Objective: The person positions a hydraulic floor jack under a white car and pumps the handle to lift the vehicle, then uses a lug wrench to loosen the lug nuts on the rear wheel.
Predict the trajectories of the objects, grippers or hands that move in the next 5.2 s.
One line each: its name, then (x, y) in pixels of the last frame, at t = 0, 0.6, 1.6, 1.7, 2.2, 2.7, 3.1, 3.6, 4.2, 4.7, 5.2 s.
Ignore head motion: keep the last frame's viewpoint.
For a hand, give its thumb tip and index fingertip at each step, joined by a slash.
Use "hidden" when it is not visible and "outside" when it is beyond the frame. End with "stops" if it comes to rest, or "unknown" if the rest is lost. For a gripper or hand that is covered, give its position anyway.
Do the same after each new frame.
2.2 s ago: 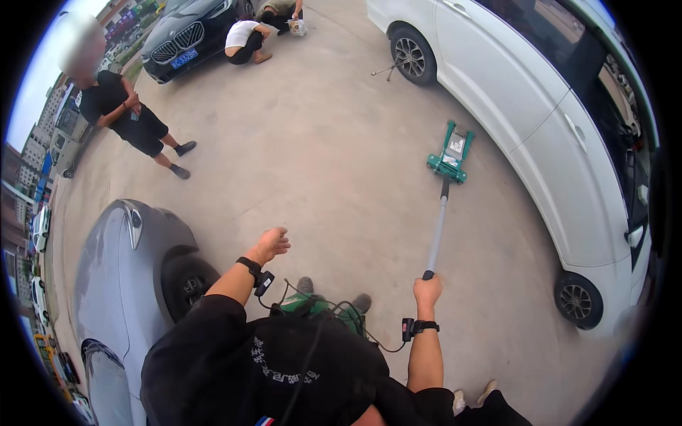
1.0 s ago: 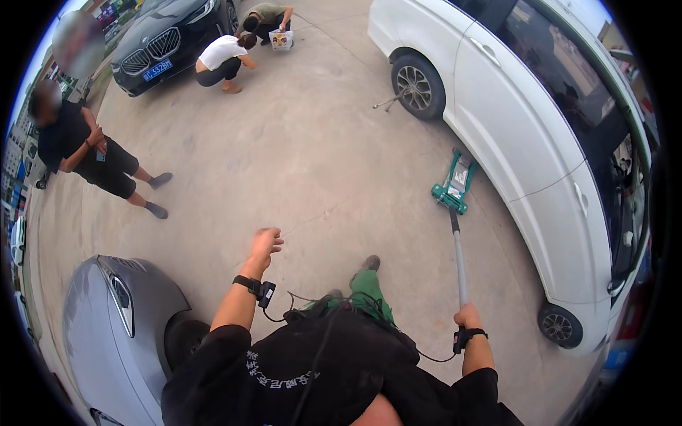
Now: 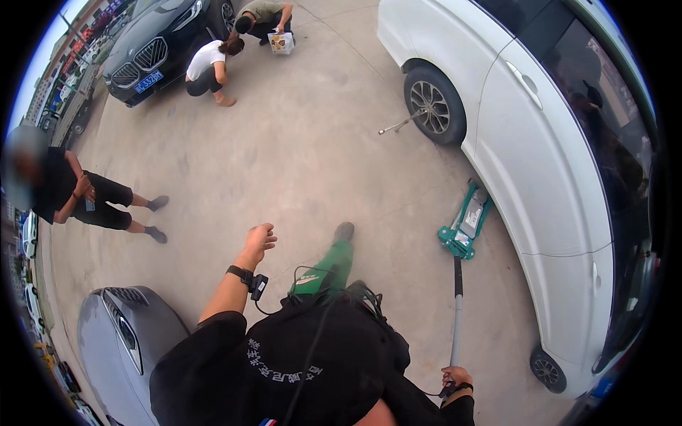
green hydraulic floor jack: (460, 237) (465, 235) (470, 234) (470, 234) (481, 225) (462, 241) (441, 260) (459, 246) (457, 247) (441, 250) (446, 257)
left hand: (271, 226)/(272, 229) (313, 143)/(311, 148) (437, 136)/(431, 139) (448, 147)/(442, 149) (464, 172)/(459, 174) (462, 195)/(457, 197) (469, 209)/(461, 210) (472, 210)/(466, 210) (468, 203)/(462, 204) (484, 184)/(481, 186) (492, 180)/(495, 179)
right hand: (444, 370)/(445, 372) (463, 377)/(467, 378) (456, 319)/(459, 321) (460, 318)/(461, 321) (479, 291)/(478, 294) (449, 310)/(451, 316) (418, 326)/(420, 328) (420, 334)/(424, 334) (418, 343)/(423, 344) (418, 336)/(422, 336) (421, 333)/(425, 332)

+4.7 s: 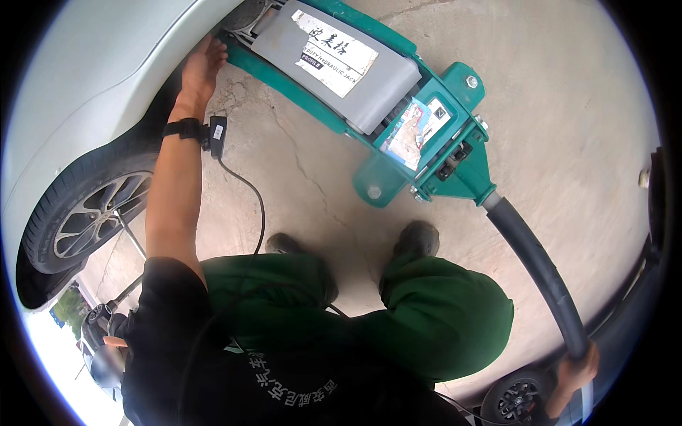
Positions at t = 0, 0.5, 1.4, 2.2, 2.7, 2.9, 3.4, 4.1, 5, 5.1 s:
green hydraulic floor jack: (416, 132) (434, 123) (437, 129) (412, 135) (415, 135) (415, 141) (415, 146) (416, 140) (432, 135) (433, 134)
left hand: (212, 34)/(221, 41) (190, 17)/(188, 10) (197, 16)/(203, 4) (197, 17)/(206, 9) (262, 35)/(244, 40) (265, 34)/(251, 40) (257, 37)/(238, 40) (271, 34)/(245, 35) (214, 24)/(211, 21) (214, 24)/(211, 21)
right hand: (580, 352)/(587, 344) (580, 346)/(586, 341) (552, 312)/(558, 308) (542, 304)/(553, 277) (533, 299)/(536, 286) (532, 306)/(535, 290) (521, 292)/(532, 282) (511, 268)/(517, 259) (540, 290)/(551, 289) (536, 288)/(548, 287)

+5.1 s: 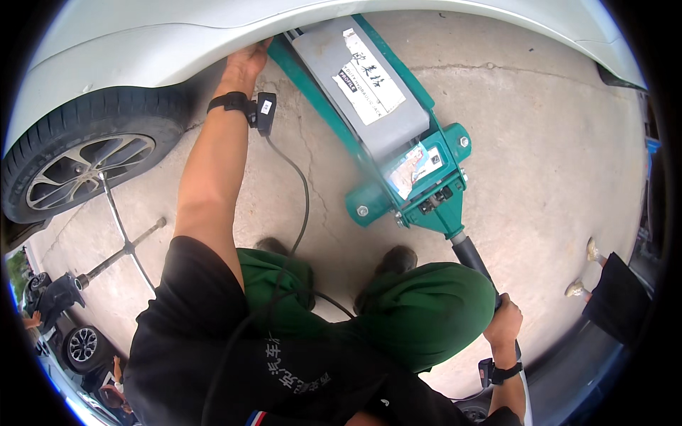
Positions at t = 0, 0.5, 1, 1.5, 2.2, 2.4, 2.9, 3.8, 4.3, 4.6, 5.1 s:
green hydraulic floor jack: (415, 169) (417, 167) (409, 166) (414, 165) (413, 166) (413, 166) (396, 170) (472, 225) hidden hidden hidden
left hand: (255, 16)/(251, 11) (269, 14)/(262, 8) (266, 13)/(261, 8) (268, 18)/(259, 14) (274, 20)/(266, 13) (277, 20)/(269, 13) (295, 47)/(298, 49) unknown
right hand: (486, 306)/(497, 307) (482, 299)/(490, 301) (472, 299)/(480, 299) (480, 316)/(489, 309) (488, 335)/(498, 331) (489, 335)/(498, 331) (483, 337)/(492, 332) outside/(535, 422) unknown

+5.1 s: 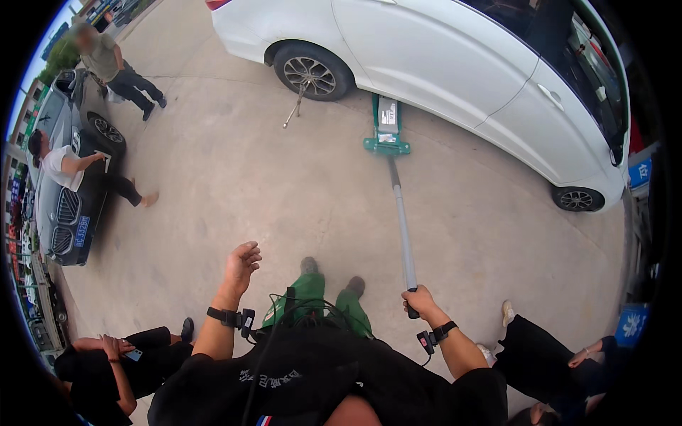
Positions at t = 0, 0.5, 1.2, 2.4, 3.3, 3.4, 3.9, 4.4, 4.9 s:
green hydraulic floor jack: (388, 138) (389, 143) (385, 151) (385, 155) (395, 160) (392, 162) (384, 145) (372, 153) (383, 143)
left hand: (250, 246)/(257, 246) (222, 265)/(229, 263) (203, 273)/(210, 268) (183, 279)/(188, 274) (193, 267)/(198, 262) (196, 262)/(202, 255) (210, 264)/(215, 260) (203, 248)/(210, 244) (203, 260)/(207, 257)
right hand: (404, 295)/(407, 295) (393, 311)/(402, 313) (407, 283)/(416, 283) (407, 280)/(406, 283) (426, 222)/(427, 228) (435, 195)/(440, 201) (384, 318)/(392, 315) (431, 212)/(434, 220) (379, 323)/(388, 321)

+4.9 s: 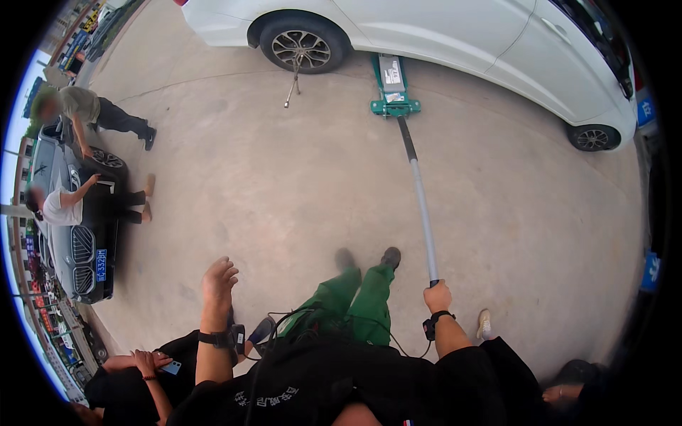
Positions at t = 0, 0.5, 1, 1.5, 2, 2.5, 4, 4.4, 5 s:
green hydraulic floor jack: (395, 98) (389, 99) (396, 99) (390, 95) (397, 98) (388, 93) (384, 96) (361, 108) (381, 100)
left hand: (224, 264)/(228, 259) (222, 254)/(229, 245) (235, 256)/(240, 253) (220, 250)/(224, 248) (236, 247)/(241, 250) (221, 242)/(227, 250) (233, 259)/(241, 258) (226, 251)/(231, 250) (248, 266)/(250, 263)
right hand: (429, 293)/(437, 289) (473, 177)/(475, 184) (426, 292)/(434, 291) (472, 205)/(476, 205) (421, 295)/(430, 295) (458, 215)/(462, 216) (430, 285)/(439, 284) (475, 182)/(480, 185) (432, 288)/(439, 288)

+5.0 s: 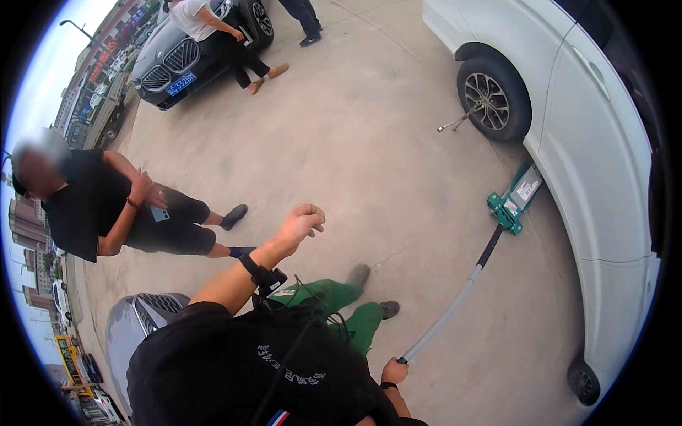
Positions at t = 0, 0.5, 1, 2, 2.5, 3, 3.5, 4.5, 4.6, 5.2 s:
green hydraulic floor jack: (510, 208) (518, 205) (517, 213) (518, 213) (530, 211) (516, 209) (532, 211) (524, 217) stops
left hand: (320, 220)/(323, 220) (337, 227)/(336, 220) (245, 255)/(241, 254) (260, 250)/(258, 250) (282, 244)/(283, 245) (258, 249)/(259, 247) (285, 245)/(287, 239) (286, 229)/(285, 229) (285, 229)/(285, 230) (281, 241)/(279, 242)
right hand: (395, 362)/(399, 366) (493, 339)/(494, 343) (389, 358)/(392, 365) (388, 360)/(392, 366) (486, 339)/(484, 343) (394, 360)/(398, 366) (456, 350)/(455, 354) (408, 354)/(407, 359) (419, 353)/(416, 359) (411, 358)/(413, 364)

